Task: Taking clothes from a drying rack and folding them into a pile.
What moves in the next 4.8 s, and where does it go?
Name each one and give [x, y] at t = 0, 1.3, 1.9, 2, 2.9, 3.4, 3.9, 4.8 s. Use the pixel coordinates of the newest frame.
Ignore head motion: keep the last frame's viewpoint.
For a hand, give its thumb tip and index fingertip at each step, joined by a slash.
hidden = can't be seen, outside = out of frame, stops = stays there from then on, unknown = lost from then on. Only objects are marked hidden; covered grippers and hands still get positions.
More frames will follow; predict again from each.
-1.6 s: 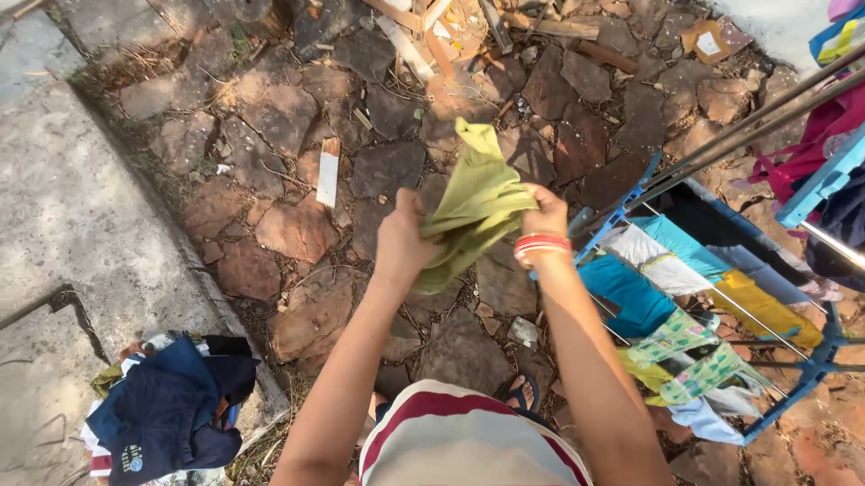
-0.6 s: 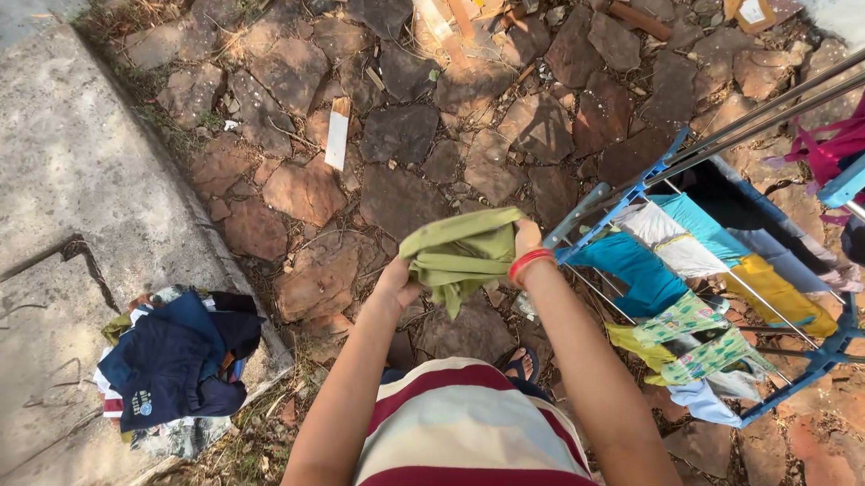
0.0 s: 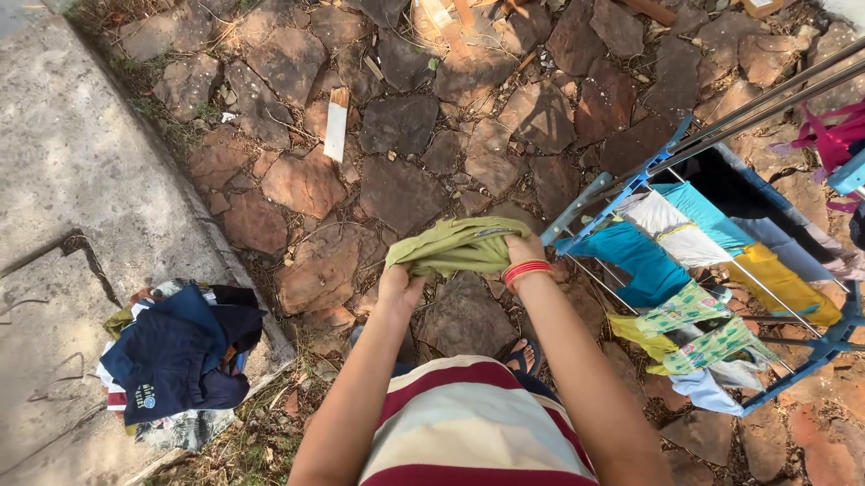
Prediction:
olive green shirt: [459, 247] [449, 255] [448, 259] [450, 263] [465, 265] [475, 267] [496, 243] [453, 222]
left hand: [407, 251]/[412, 239] [393, 242]/[408, 238] [417, 262]/[421, 245] [414, 242]/[423, 228] [437, 231]/[454, 227] [450, 216]/[448, 201] [448, 201]/[450, 199] [448, 252]/[448, 204]
right hand: [505, 228]/[504, 221] [491, 272]/[494, 261] [487, 241]/[482, 223] [485, 244]/[474, 226] [487, 289]/[459, 249] [503, 262]/[464, 243] [509, 216]/[500, 205] [496, 204]/[483, 194]

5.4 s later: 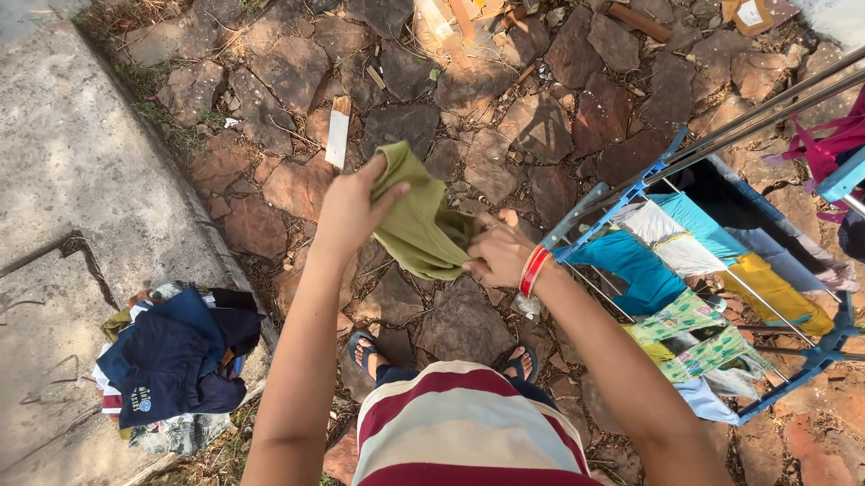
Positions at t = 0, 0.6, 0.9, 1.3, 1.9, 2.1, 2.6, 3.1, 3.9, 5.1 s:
olive green shirt: [420, 216] [496, 286] [459, 263] [456, 254] [430, 263] [430, 261] [414, 264] [401, 272] [353, 252] [139, 387]
left hand: [404, 187]/[391, 171] [481, 255]/[478, 254] [474, 237]/[481, 236] [462, 258]/[468, 260] [435, 236]/[440, 223] [421, 244]/[431, 224] [404, 269]/[414, 223] [348, 269]/[343, 246] [301, 301]/[297, 301] [237, 462]/[239, 444]
right hand: [470, 267]/[481, 264] [499, 197]/[512, 196] [479, 251]/[472, 247] [472, 239]/[448, 235] [462, 255]/[455, 217] [456, 248]/[453, 219] [421, 262]/[414, 242] [436, 245]/[465, 225] [412, 254]/[408, 255] [273, 356]/[270, 347]

